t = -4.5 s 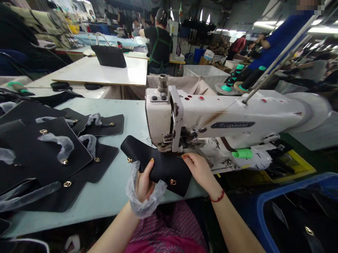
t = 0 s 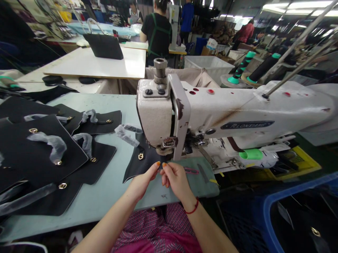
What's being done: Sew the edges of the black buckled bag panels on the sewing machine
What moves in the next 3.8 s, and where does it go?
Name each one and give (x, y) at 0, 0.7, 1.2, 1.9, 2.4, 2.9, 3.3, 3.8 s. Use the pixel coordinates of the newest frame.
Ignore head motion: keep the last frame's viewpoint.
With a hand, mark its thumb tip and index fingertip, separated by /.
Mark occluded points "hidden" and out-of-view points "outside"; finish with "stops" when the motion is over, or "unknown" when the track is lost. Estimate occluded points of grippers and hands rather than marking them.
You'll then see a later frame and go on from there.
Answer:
black buckled bag panel with wrapped handle: (143, 156) (140, 145) (136, 149) (135, 169) (136, 167) (128, 178) (122, 176) (123, 177)
left hand: (158, 163)/(159, 171) (157, 152)/(152, 162) (156, 150)/(157, 159) (162, 175)/(163, 171) (144, 179)/(146, 150) (152, 184)/(154, 153) (153, 178)/(153, 151) (153, 175)/(152, 153)
right hand: (164, 163)/(161, 175) (164, 161)/(160, 170) (162, 166)/(158, 176) (170, 163)/(167, 167) (158, 158)/(160, 171) (161, 159)/(164, 170) (162, 158)/(160, 169) (165, 166)/(168, 178)

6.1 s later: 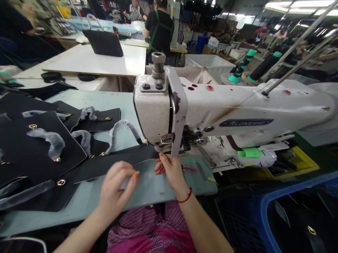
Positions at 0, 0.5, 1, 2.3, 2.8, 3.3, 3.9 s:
black buckled bag panel with wrapped handle: (119, 160) (117, 160) (117, 157) (124, 189) (118, 184) (125, 192) (162, 201)
right hand: (162, 152)/(156, 162) (161, 154)/(158, 165) (164, 160)/(160, 170) (169, 166)/(165, 173) (153, 154)/(148, 159) (152, 158)/(155, 171) (161, 160)/(168, 170)

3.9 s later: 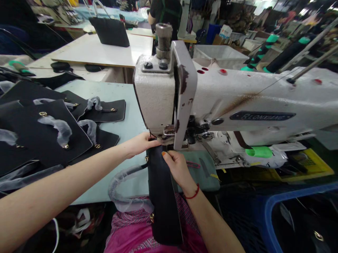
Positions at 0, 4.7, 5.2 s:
black buckled bag panel with wrapped handle: (163, 193) (126, 206) (134, 165)
right hand: (163, 153)/(170, 164) (172, 149)/(172, 163) (178, 155)/(175, 158)

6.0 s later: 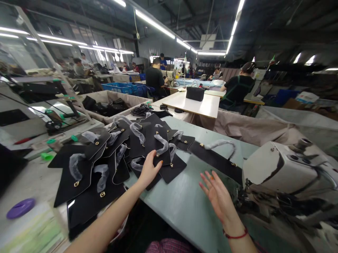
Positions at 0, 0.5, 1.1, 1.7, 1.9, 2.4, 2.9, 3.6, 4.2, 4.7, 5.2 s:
black buckled bag panel with wrapped handle: (158, 145) (180, 155) (201, 218) (192, 192) (195, 194) (212, 179) (217, 182) (218, 178) (218, 178) (215, 174) (216, 172)
left hand: (162, 162)/(159, 153) (180, 143)/(179, 140) (192, 209)/(186, 198) (199, 209)/(200, 210) (199, 208)/(201, 209) (222, 203)/(216, 198) (231, 186)/(223, 179) (228, 198)/(225, 195) (228, 193)/(226, 193) (227, 191)/(224, 191) (229, 194)/(225, 197)
right hand: (212, 179)/(211, 173) (216, 218)/(207, 202) (222, 244)/(211, 232) outside/(217, 242) (237, 249)/(221, 243) (236, 229)/(228, 240) (241, 208)/(230, 212) (242, 209)/(230, 215) (240, 204)/(228, 212) (237, 200)/(226, 209) (237, 200)/(230, 213)

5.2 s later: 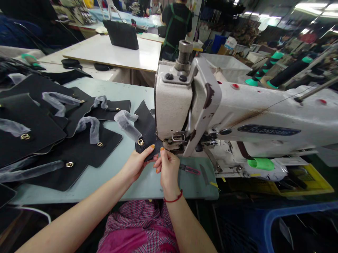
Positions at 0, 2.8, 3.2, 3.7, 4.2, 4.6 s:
black buckled bag panel with wrapped handle: hidden (78, 136) (17, 126) stops
black buckled bag panel with wrapped handle: (145, 130) (134, 156) (134, 156) (130, 158) (129, 160) (130, 155)
left hand: (155, 147)/(155, 150) (105, 78)/(100, 74) (111, 144)/(120, 123) (147, 164)/(148, 153) (145, 166)/(150, 162) (147, 160)/(150, 154)
right hand: (163, 149)/(158, 163) (183, 171)/(182, 171) (179, 166)/(175, 162) (166, 163)/(169, 174) (167, 162)/(171, 174) (167, 155)/(170, 167)

